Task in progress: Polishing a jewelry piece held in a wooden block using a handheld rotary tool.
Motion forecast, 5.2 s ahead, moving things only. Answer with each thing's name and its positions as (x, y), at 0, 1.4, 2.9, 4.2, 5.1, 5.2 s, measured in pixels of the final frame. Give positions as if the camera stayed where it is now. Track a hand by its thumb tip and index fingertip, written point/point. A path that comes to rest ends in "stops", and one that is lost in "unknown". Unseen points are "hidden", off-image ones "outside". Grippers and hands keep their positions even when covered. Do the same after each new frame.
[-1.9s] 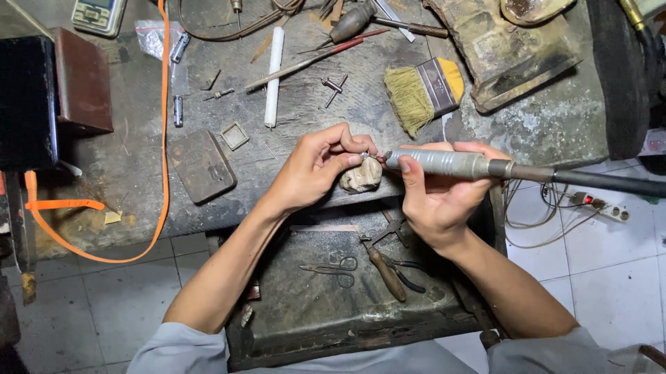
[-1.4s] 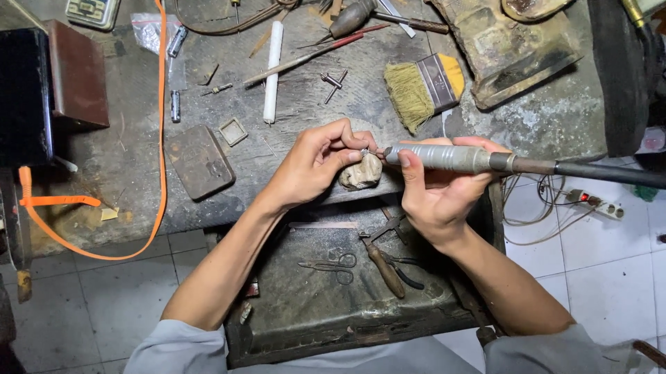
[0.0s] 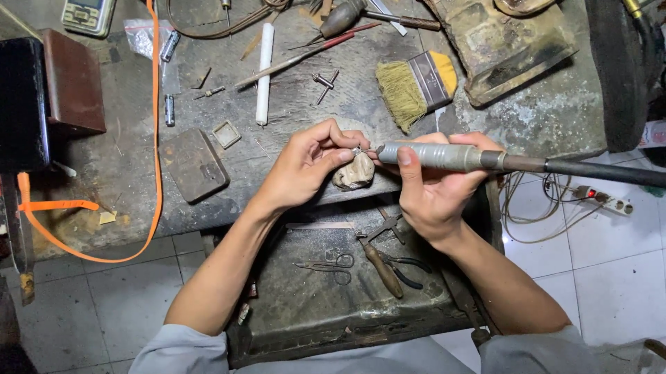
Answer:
silver rotary tool handpiece: (439, 156) (433, 156) (434, 158) (458, 161) (334, 14) (323, 10)
small silver ring: (356, 151) (355, 152) (356, 152) (342, 132) (333, 131) (333, 128)
left hand: (353, 153)/(344, 155) (349, 153)/(332, 155) (349, 153)/(334, 155) (334, 135)/(346, 120) (334, 139)/(335, 124) (330, 135)/(331, 124)
right hand: (408, 150)/(452, 140) (391, 153)/(448, 139) (394, 152)/(448, 142) (437, 154)/(484, 148) (308, 15)/(336, 2) (297, 10)/outside

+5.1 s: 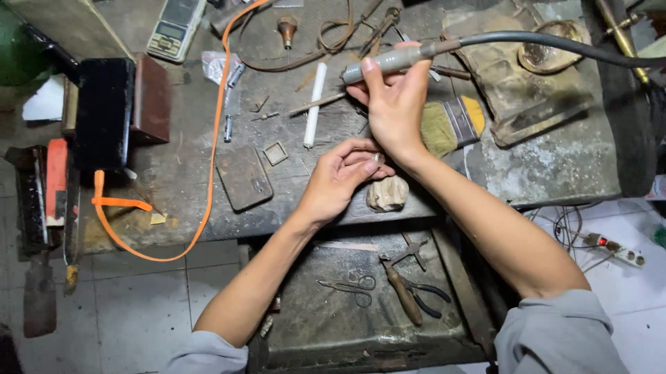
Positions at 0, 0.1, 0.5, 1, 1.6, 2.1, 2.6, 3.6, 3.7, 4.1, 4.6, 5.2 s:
silver rotary tool handpiece: (389, 61) (379, 58) (422, 64) (478, 186) (478, 190) (470, 191) (472, 190) (476, 191) (476, 191) (474, 192) (471, 192) (496, 191)
small silver ring: (376, 158) (377, 155) (381, 159) (393, 174) stops
left hand: (377, 164)/(378, 152) (374, 161)/(374, 152) (380, 166)/(384, 153) (392, 178)/(395, 171) (393, 178)/(391, 175) (398, 181)/(391, 180) (397, 181)/(391, 180) (393, 178)/(390, 175) (392, 180)/(390, 175) (394, 180)/(391, 178) (397, 182)/(392, 180) (391, 178)/(395, 164)
right hand: (368, 61)/(392, 52) (358, 56)/(382, 47) (400, 62)/(431, 49) (456, 177)/(498, 169) (456, 180)/(498, 177) (430, 186)/(478, 178) (431, 185)/(479, 177) (444, 183)/(488, 181) (444, 182)/(488, 179) (440, 183)/(483, 180) (446, 187)/(493, 184) (478, 179)/(520, 176)

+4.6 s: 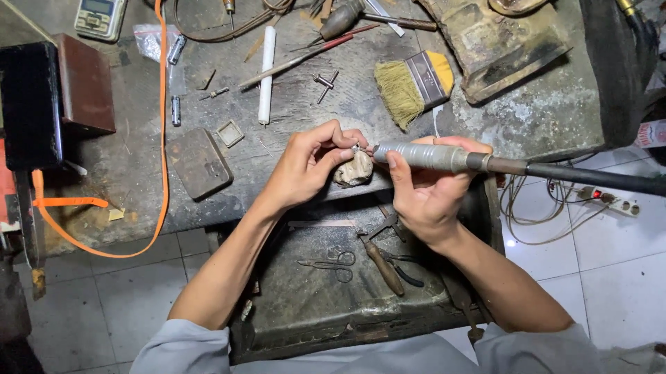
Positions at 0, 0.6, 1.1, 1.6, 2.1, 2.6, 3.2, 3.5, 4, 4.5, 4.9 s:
silver rotary tool handpiece: (429, 157) (455, 154) (457, 146) (452, 145) (452, 146) (452, 148) (376, 103) (340, 70) (396, 74) (446, 138) (442, 149)
small silver ring: (355, 149) (353, 146) (336, 128) (332, 127) (325, 129) (319, 132) (319, 132) (319, 132) (319, 132) (350, 144) (353, 147)
white candle: (266, 75) (266, 75) (266, 75) (266, 75) (266, 75) (266, 73) (262, 97) (261, 89) (247, 78) stops
left hand: (356, 153)/(351, 151) (349, 150)/(353, 134) (330, 129)/(337, 111) (323, 125)/(333, 114) (329, 134)/(338, 124) (267, 105)/(255, 99) (266, 125)/(263, 123) (262, 112)/(268, 111) (249, 109)/(244, 99) (348, 147)/(351, 129) (349, 147)/(357, 138)
right hand: (403, 154)/(451, 147) (435, 142)/(480, 135) (444, 138)/(480, 127) (441, 140)/(476, 128) (440, 140)/(473, 126) (441, 139)/(476, 130) (360, 97)/(401, 78) (319, 69)/(355, 45) (383, 73)/(419, 54) (434, 137)/(465, 115) (417, 150)/(459, 135)

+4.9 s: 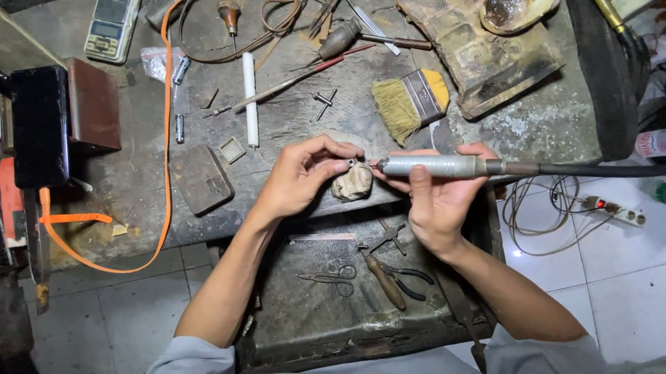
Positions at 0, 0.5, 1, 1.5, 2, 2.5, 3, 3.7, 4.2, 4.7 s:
left hand: (347, 164)/(355, 155) (348, 164)/(341, 169) (353, 166)/(341, 145) (356, 177)/(348, 158) (350, 167)/(348, 154) (350, 168)/(347, 165) (351, 166)/(343, 166) (350, 165)/(340, 167) (354, 167)/(346, 150) (346, 167)/(349, 167)

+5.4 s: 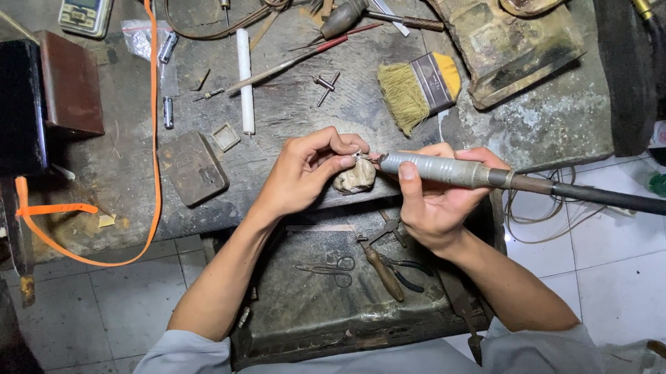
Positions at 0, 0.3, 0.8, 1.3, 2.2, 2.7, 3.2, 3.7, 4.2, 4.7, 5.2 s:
silver rotary tool handpiece: (439, 169) (440, 170) (439, 169) (440, 163) (431, 165) (431, 166) (450, 165) (440, 164) (438, 158) (437, 163) (463, 168)
right hand: (411, 168)/(458, 158) (411, 168)/(460, 156) (407, 166)/(457, 155) (400, 162)/(453, 149) (388, 163)/(446, 151) (388, 166)/(445, 153) (416, 160)/(465, 150) (403, 161)/(456, 150) (392, 160)/(452, 139) (391, 164)/(454, 146) (427, 167)/(477, 152)

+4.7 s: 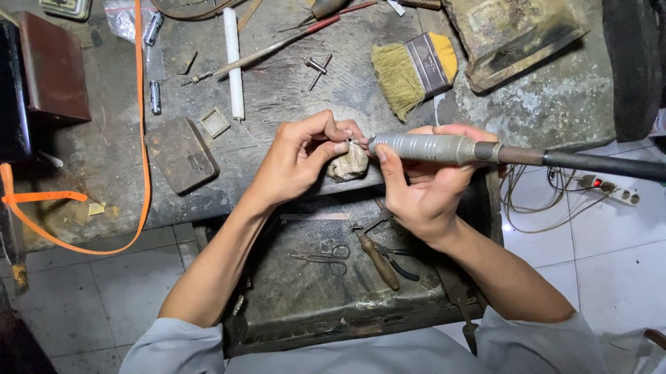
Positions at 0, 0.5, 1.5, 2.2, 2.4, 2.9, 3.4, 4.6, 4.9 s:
silver rotary tool handpiece: (430, 148) (457, 151) (433, 154) (425, 159) (426, 159) (444, 154) (409, 54) (444, 128) (440, 145)
left hand: (346, 141)/(329, 150) (343, 140)/(336, 144) (348, 142)/(342, 147) (347, 140)/(330, 147) (351, 146)/(344, 144) (349, 144)/(345, 141) (344, 142)/(335, 146) stops
right hand: (383, 148)/(447, 129) (419, 151)/(471, 134) (398, 154)/(442, 143) (380, 157)/(432, 145) (377, 155)/(433, 143) (404, 143)/(458, 140) (375, 57)/(417, 32) (424, 133)/(466, 121) (397, 151)/(458, 141)

